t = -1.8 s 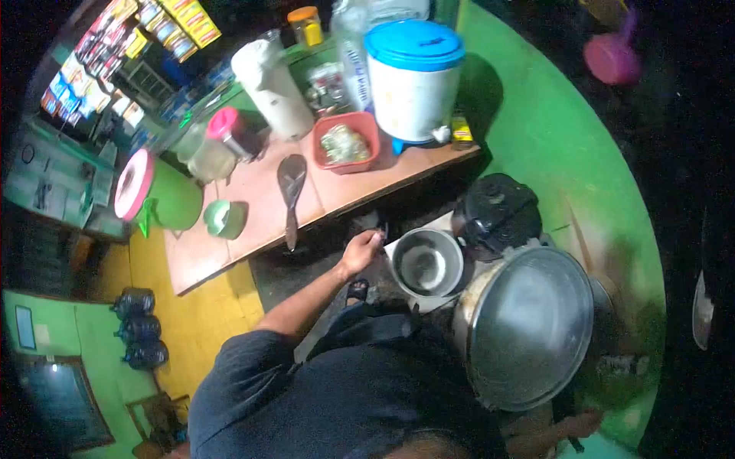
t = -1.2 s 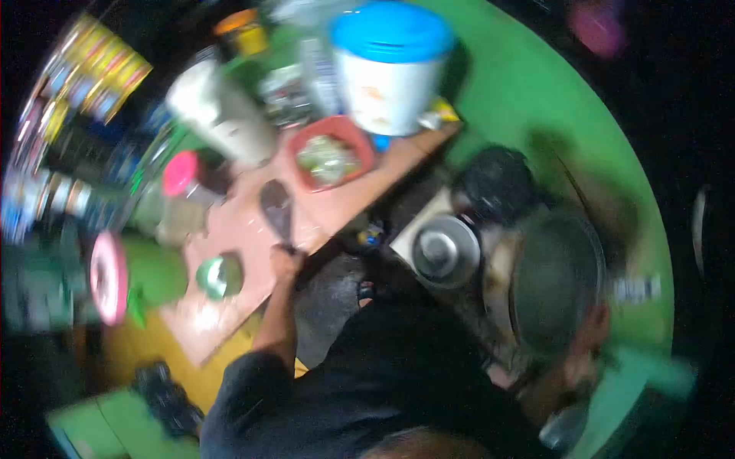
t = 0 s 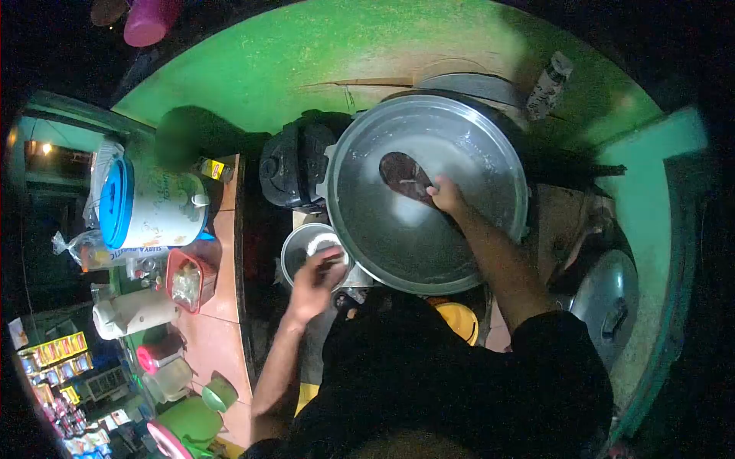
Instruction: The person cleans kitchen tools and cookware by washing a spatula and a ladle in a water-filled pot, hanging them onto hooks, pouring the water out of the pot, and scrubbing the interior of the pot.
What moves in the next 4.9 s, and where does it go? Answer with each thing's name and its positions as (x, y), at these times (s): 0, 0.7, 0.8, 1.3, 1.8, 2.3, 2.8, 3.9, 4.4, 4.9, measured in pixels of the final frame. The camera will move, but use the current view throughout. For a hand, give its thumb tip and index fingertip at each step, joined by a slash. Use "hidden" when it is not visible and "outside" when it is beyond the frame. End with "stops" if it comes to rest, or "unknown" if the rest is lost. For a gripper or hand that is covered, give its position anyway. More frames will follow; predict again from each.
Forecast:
dark wooden spatula: (418, 185) (407, 178) (413, 168) (414, 182) (410, 184) (408, 136) (424, 196) hidden hidden hidden
left hand: (340, 269)/(339, 252) (296, 323)/(296, 320) (293, 321)/(292, 317) (286, 319)/(285, 314) (285, 315)/(284, 310) (306, 259)/(300, 242) (402, 194)/(397, 173) (320, 226)/(332, 214) (304, 229)/(322, 226) (302, 225)/(322, 225)
right hand: (427, 186)/(435, 176) (414, 191)/(411, 176) (422, 178)/(422, 172) (412, 183)/(412, 176) (418, 201)/(413, 172) (412, 169)/(409, 134) (412, 193)/(415, 160) unknown

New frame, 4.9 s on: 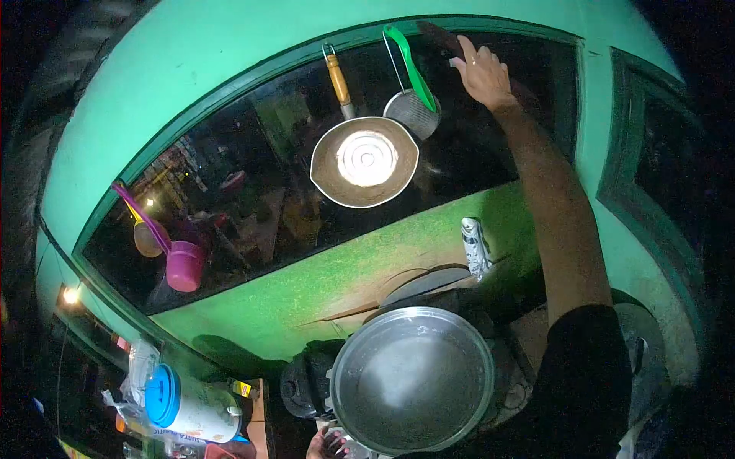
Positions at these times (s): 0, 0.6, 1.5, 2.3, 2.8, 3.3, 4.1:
left hand: (320, 427)/(335, 425) (313, 450)/(330, 433) (324, 432)/(334, 426) outside/(312, 454) outside outside (321, 423)/(321, 415)
right hand: (457, 61)/(463, 41) (451, 47)/(454, 30) (536, 373)/(540, 371) (548, 348)/(557, 341) (424, 382)/(421, 367) (395, 412)/(390, 408) (532, 351)/(538, 342)

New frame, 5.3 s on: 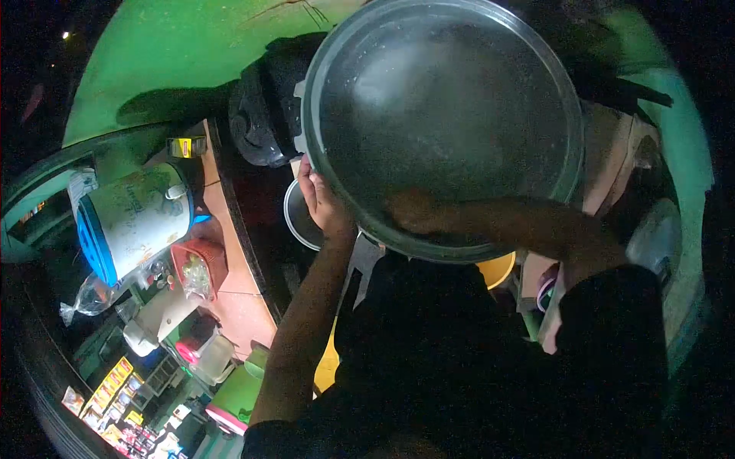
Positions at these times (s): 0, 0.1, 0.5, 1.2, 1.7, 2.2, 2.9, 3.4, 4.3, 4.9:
small dark scouring pad: (390, 215) (389, 210) hidden hidden hidden (379, 201) (346, 144) (336, 153) (351, 150) (355, 70)
left hand: (314, 174)/(311, 155) (314, 173)/(310, 154) (315, 174)/(309, 152) (275, 265)/(284, 247) (280, 266)/(291, 245) (312, 157)/(299, 139) stops
right hand: (369, 187)/(361, 190) (369, 184)/(365, 185) (326, 149)/(330, 142) (411, 251)/(404, 241) (383, 232)/(377, 230) (386, 200)/(387, 196) (349, 156)/(349, 151) (344, 164)/(340, 163) (338, 139)/(337, 127) (339, 86)/(340, 80)

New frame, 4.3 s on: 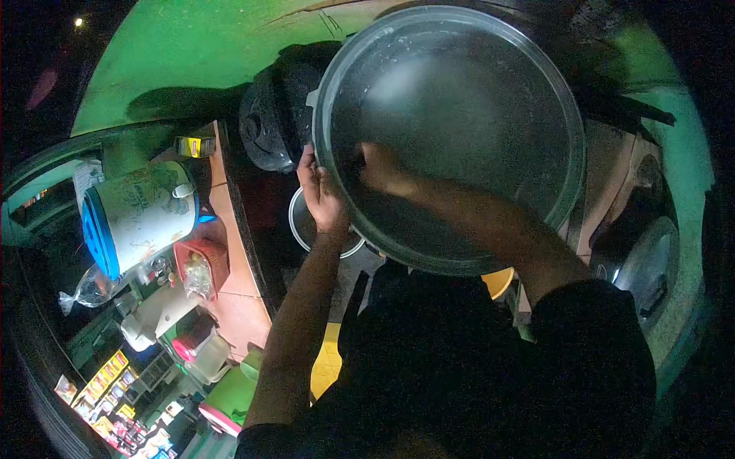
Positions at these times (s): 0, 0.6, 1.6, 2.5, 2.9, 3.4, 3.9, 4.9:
small dark scouring pad: (359, 161) (367, 82) (402, 43) (424, 51) (424, 225) (436, 236) (517, 209) (533, 214)
right hand: (347, 149)/(347, 138) (351, 97)/(352, 91) (393, 47)/(397, 45) (390, 63)/(390, 64) (430, 224)/(424, 215) (449, 236)/(450, 233) (525, 214)/(520, 211) (543, 210)/(538, 206)

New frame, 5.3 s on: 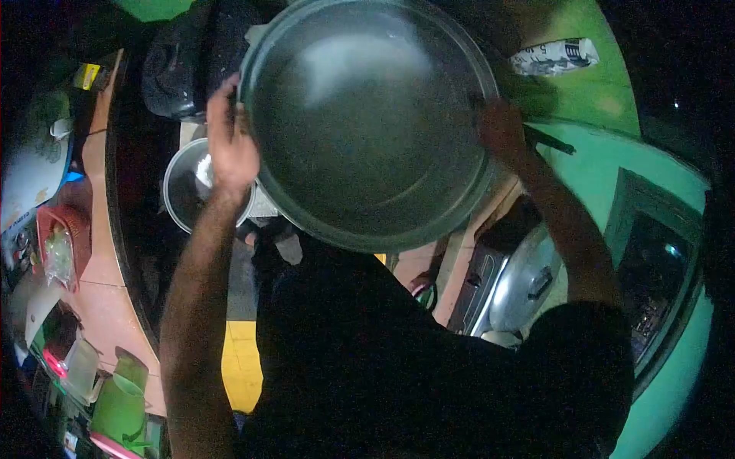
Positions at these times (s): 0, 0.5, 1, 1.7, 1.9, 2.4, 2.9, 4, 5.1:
small dark scouring pad: (478, 111) (451, 80) (422, 51) (432, 62) (391, 38) (394, 43) (439, 81) (395, 32) (365, 48)
left hand: (237, 104)/(237, 79) (245, 101)/(241, 75) (244, 104)/(238, 82) (248, 103)/(243, 78) (242, 106)/(240, 79) (240, 106)/(236, 84) (248, 104)/(244, 79) (254, 100)/(245, 75) (242, 105)/(236, 79)
right hand: (477, 120)/(479, 113) (378, 28)/(378, 22) (419, 52)/(425, 45) (420, 45)/(427, 51) (358, 41)/(368, 41) (386, 32)/(392, 38) (429, 70)/(439, 71) (389, 39)/(392, 40) (358, 74)/(354, 63)

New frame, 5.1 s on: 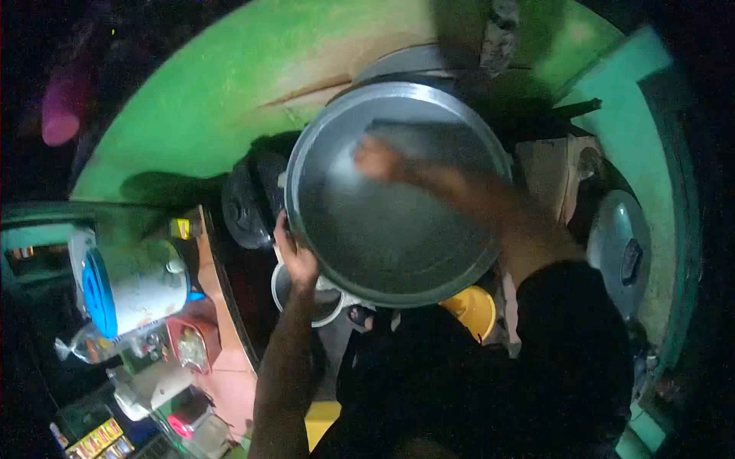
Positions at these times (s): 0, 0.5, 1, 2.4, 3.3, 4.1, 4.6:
small dark scouring pad: (363, 147) (466, 188) (470, 236) (464, 155) (383, 92) (402, 280) hidden
right hand: (370, 169)/(363, 162) (468, 188)/(464, 178) (480, 228)/(478, 227) (469, 153)/(454, 148) (385, 103)/(379, 98) (402, 285)/(415, 280) (377, 220)/(371, 204)

